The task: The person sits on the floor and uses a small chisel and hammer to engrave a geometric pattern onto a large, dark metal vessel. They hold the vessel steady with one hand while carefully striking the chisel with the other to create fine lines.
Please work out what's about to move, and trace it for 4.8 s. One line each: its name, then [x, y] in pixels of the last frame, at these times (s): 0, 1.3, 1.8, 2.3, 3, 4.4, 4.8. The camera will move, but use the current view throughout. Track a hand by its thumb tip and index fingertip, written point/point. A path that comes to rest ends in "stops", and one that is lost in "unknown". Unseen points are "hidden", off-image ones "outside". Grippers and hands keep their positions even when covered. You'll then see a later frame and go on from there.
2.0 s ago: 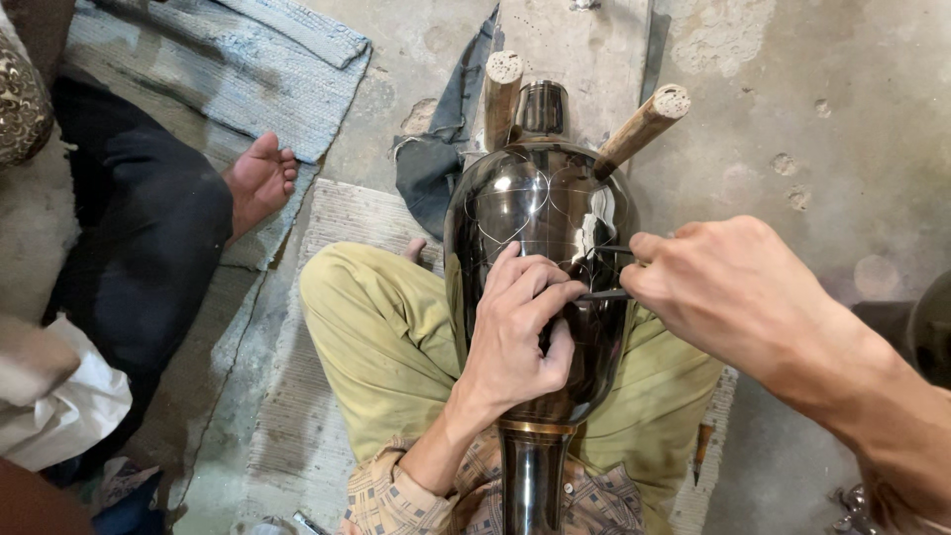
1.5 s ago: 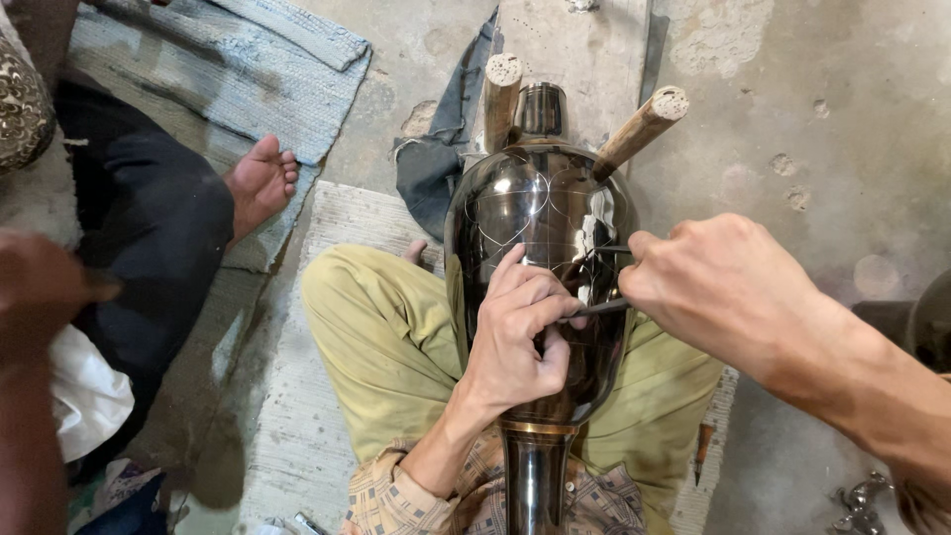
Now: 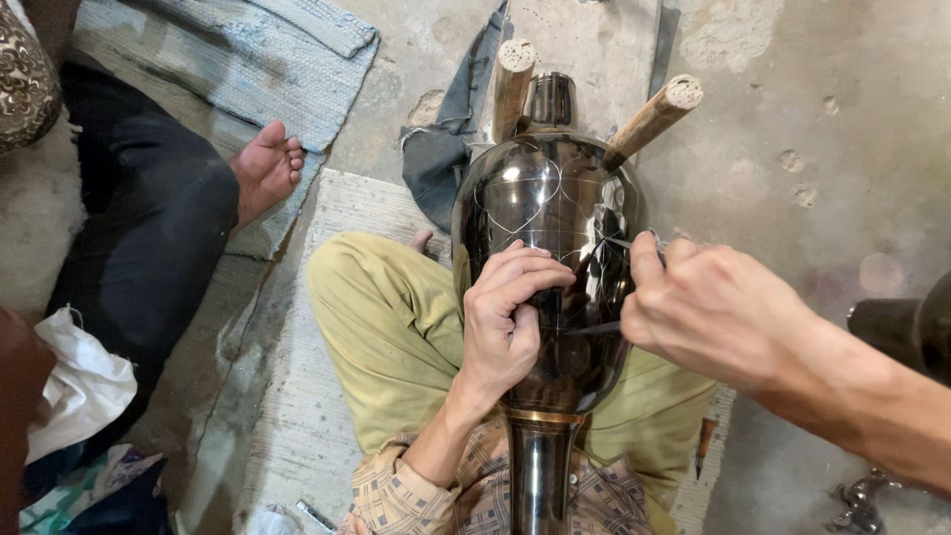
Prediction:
black metal divider compass: [632, 288] [658, 290] [656, 287] [659, 287] [667, 258] [720, 239] [712, 234]
left hand: [524, 307]/[563, 277] [556, 305]/[612, 254] [525, 299]/[562, 235] [515, 306]/[524, 238] [488, 267]/[451, 210] [616, 332]/[619, 242] [614, 332]/[618, 240]
right hand: [678, 301]/[680, 290] [697, 287]/[721, 283] [706, 283]/[703, 278] [705, 284]/[704, 278] [647, 256]/[648, 234] [697, 273]/[720, 177] [691, 270]/[707, 171]

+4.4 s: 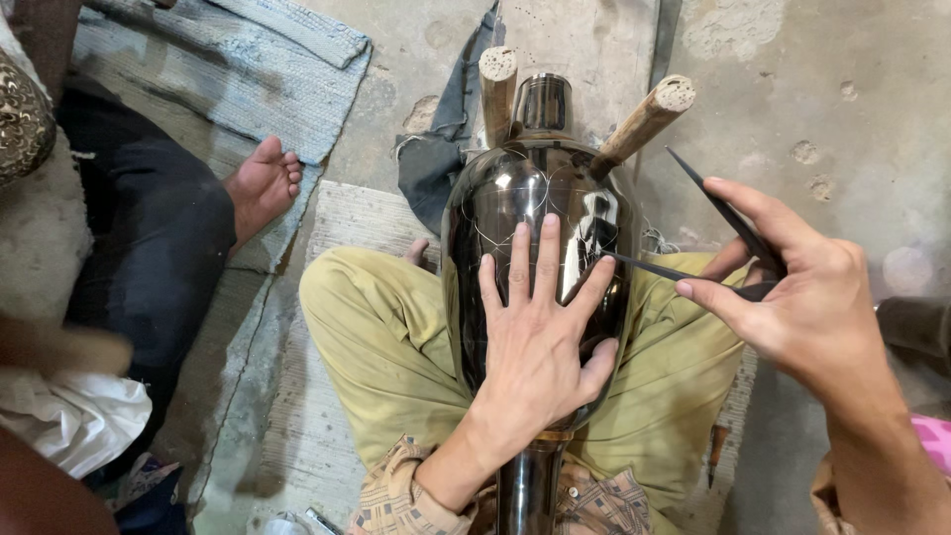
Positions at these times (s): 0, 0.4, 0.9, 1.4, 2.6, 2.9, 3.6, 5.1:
black metal divider compass: [713, 248] [703, 244] [697, 246] [669, 248] [631, 295] [659, 292] [655, 293] [653, 299]
left hand: [608, 347]/[606, 255] [606, 346]/[605, 253] [605, 348]/[603, 256] [572, 328]/[554, 269] [513, 327]/[530, 261] [528, 322]/[552, 255] [528, 320]/[556, 254] [605, 362]/[609, 349]
right hand: [690, 285]/[711, 184] [683, 282]/[695, 179] [681, 282]/[683, 182] [674, 280]/[641, 194] [683, 303]/[666, 296] [707, 301]/[688, 288] [701, 290]/[692, 280] [699, 308]/[689, 300]

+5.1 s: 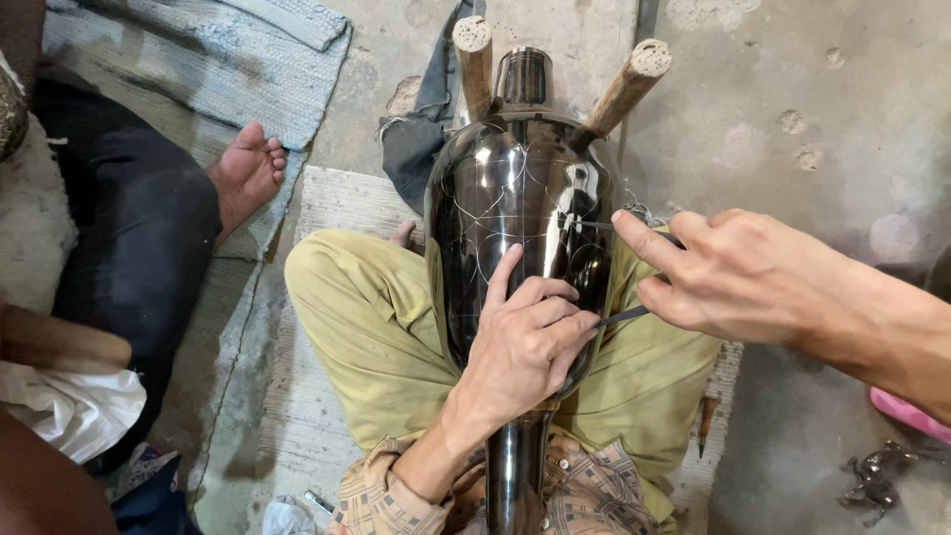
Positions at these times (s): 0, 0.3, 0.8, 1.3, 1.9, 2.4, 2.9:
black metal divider compass: [639, 270] [639, 270] [633, 273] [612, 274] [608, 275] [614, 276] [637, 278]
left hand: [590, 334]/[593, 321] [589, 333]/[593, 322] [510, 331]/[510, 255] [497, 339]/[513, 263] [495, 341]/[514, 268] [502, 341]/[518, 269] [504, 339]/[525, 269]
right hand: [683, 278]/[674, 271] [686, 281]/[672, 271] [694, 286]/[679, 277] [665, 299]/[635, 273] [666, 311]/[636, 284] [670, 287]/[651, 274] [677, 279]/[675, 272]

